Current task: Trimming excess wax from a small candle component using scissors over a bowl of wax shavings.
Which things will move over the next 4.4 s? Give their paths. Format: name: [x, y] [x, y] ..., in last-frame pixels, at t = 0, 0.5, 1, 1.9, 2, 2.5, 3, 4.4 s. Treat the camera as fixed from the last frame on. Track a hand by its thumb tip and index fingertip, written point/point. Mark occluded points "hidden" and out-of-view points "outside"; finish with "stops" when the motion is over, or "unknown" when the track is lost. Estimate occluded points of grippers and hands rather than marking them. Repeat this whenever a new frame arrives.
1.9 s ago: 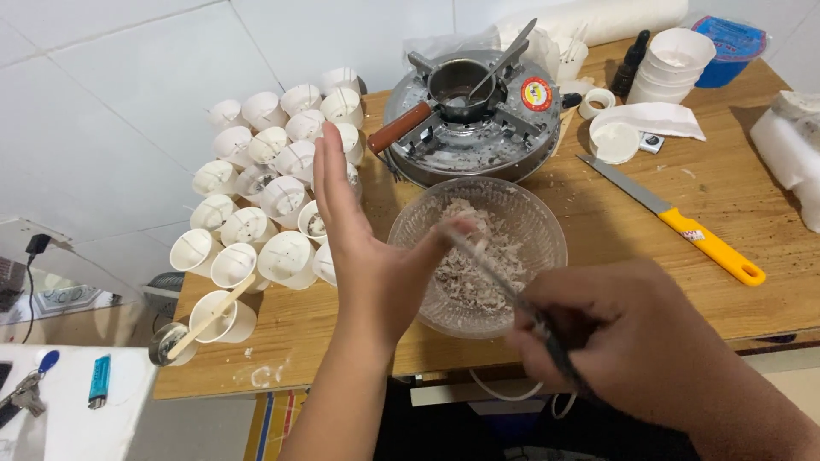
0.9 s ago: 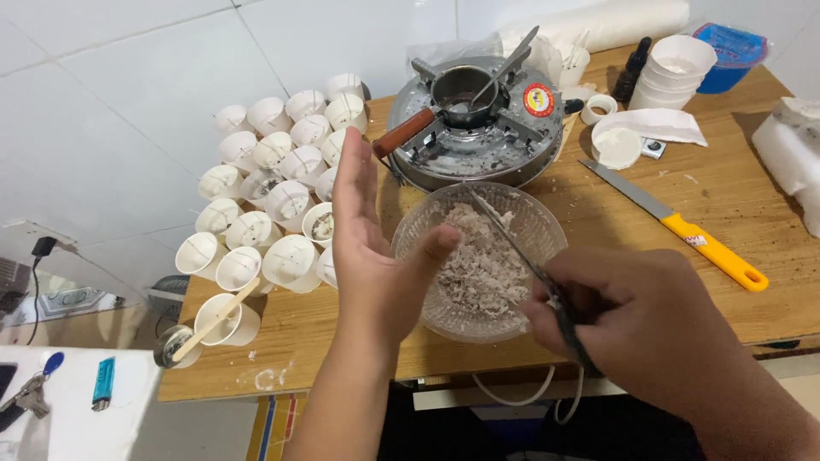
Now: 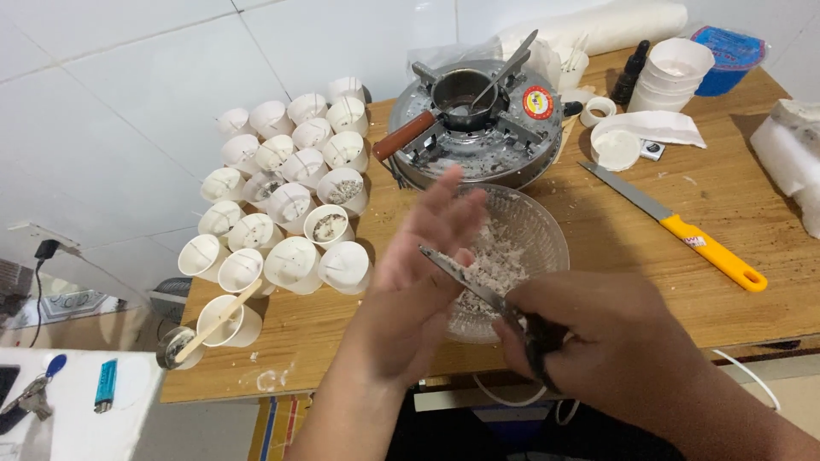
black-handled scissors: [500, 306] [531, 260] [523, 264] [537, 289] [530, 305] [568, 250] [540, 278] [563, 267]
left hand: [468, 269]/[454, 179] [580, 382]/[525, 249] [544, 361]/[508, 236] [334, 214]/[457, 184] [346, 224]/[477, 205] [425, 287]/[483, 229] [486, 339]/[495, 221] [300, 216]/[451, 191]
right hand: [502, 324]/[525, 329] [549, 275]/[569, 279] [571, 296]/[558, 267] [512, 324]/[547, 338] [504, 337]/[531, 348] [566, 240]/[554, 289] [534, 296]/[535, 326] [536, 305]/[548, 296]

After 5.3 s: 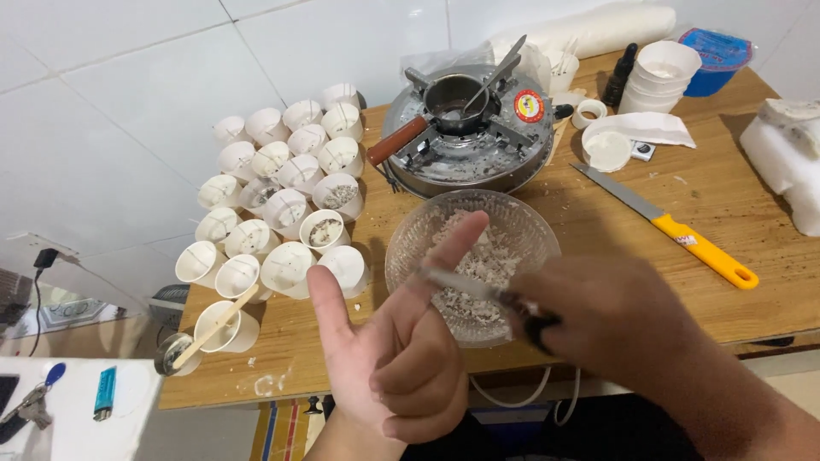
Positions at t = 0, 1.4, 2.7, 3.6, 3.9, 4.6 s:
black-handled scissors: [502, 297] [489, 319] [487, 285] [491, 314] [496, 286] [456, 342]
left hand: [303, 257]/[472, 220] [328, 264]/[497, 233] [259, 291]/[401, 173] [259, 299]/[395, 154] [271, 289]/[428, 174] [269, 282]/[388, 170]
right hand: [514, 306]/[527, 307] [503, 314]/[503, 307] [506, 328]/[502, 305] [515, 345]/[534, 319] [529, 318]/[552, 285] [503, 366]/[507, 333]

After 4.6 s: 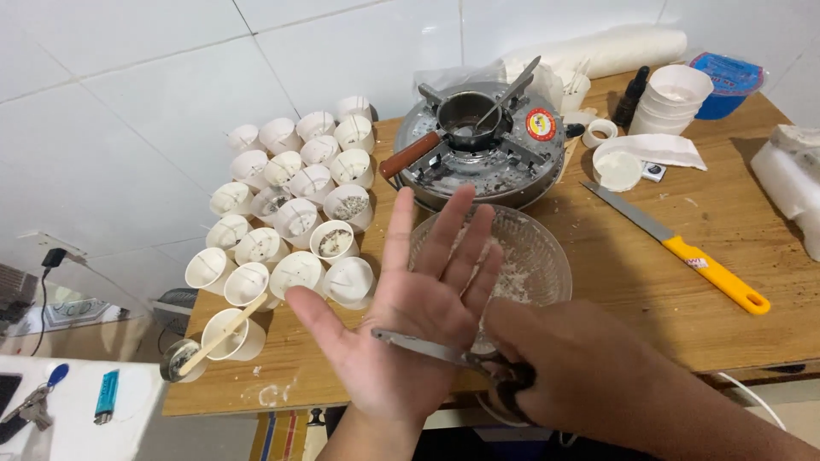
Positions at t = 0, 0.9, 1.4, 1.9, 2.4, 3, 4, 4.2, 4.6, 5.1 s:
black-handled scissors: [466, 359] [590, 240] [568, 298] [587, 296] [541, 304] [563, 258] [604, 268] [580, 330] [574, 299] [597, 285]
left hand: [287, 294]/[407, 187] [496, 458]/[392, 199] outside/[544, 286] outside/[531, 287] outside/[540, 321] outside/[519, 349] outside/[519, 337] outside/[512, 333] outside/[520, 336] outside/[509, 328]
right hand: [513, 385]/[518, 351] [571, 266]/[626, 241] [572, 325]/[599, 306] [587, 322]/[610, 315] [538, 328]/[600, 318] [562, 285]/[616, 278] [580, 293]/[644, 283] [561, 343]/[622, 338] [562, 319]/[614, 311] [566, 309]/[629, 302]

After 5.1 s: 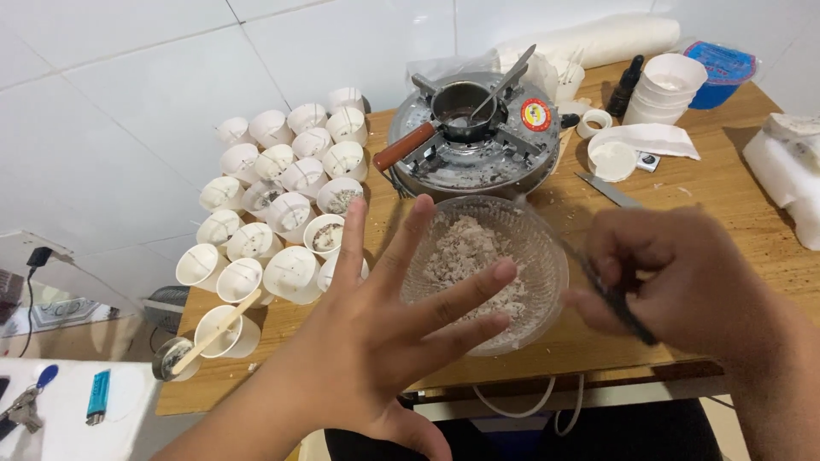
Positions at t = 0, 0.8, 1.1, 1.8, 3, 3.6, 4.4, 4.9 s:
black-handled scissors: [592, 274] [575, 271] [557, 265] [533, 247] [477, 288] [507, 341] [540, 361] [458, 297]
left hand: outside/[506, 318] outside/[507, 327] outside/[513, 339] [496, 356]/[477, 249] [435, 300]/[500, 311] [489, 353]/[508, 363] [530, 379]/[551, 381] [440, 330]/[475, 327]
right hand: [561, 298]/[624, 290] [529, 315]/[523, 233] [503, 289]/[513, 271] [491, 280]/[534, 230] [547, 327]/[594, 145] [586, 74]/[568, 93] [647, 333]/[498, 166] [590, 301]/[556, 110]

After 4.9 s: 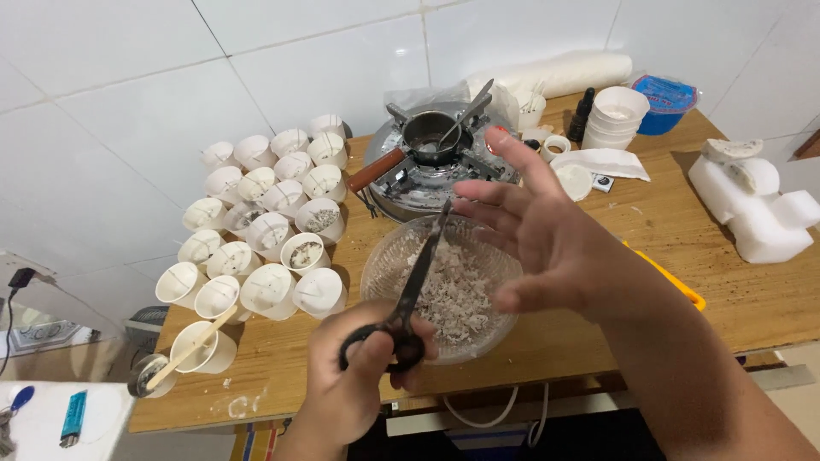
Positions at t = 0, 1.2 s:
black-handled scissors: [406, 305] [503, 417]
left hand: [384, 333]/[426, 333] [462, 431]/[495, 438]
right hand: [510, 304]/[497, 138] [563, 363]/[498, 142]

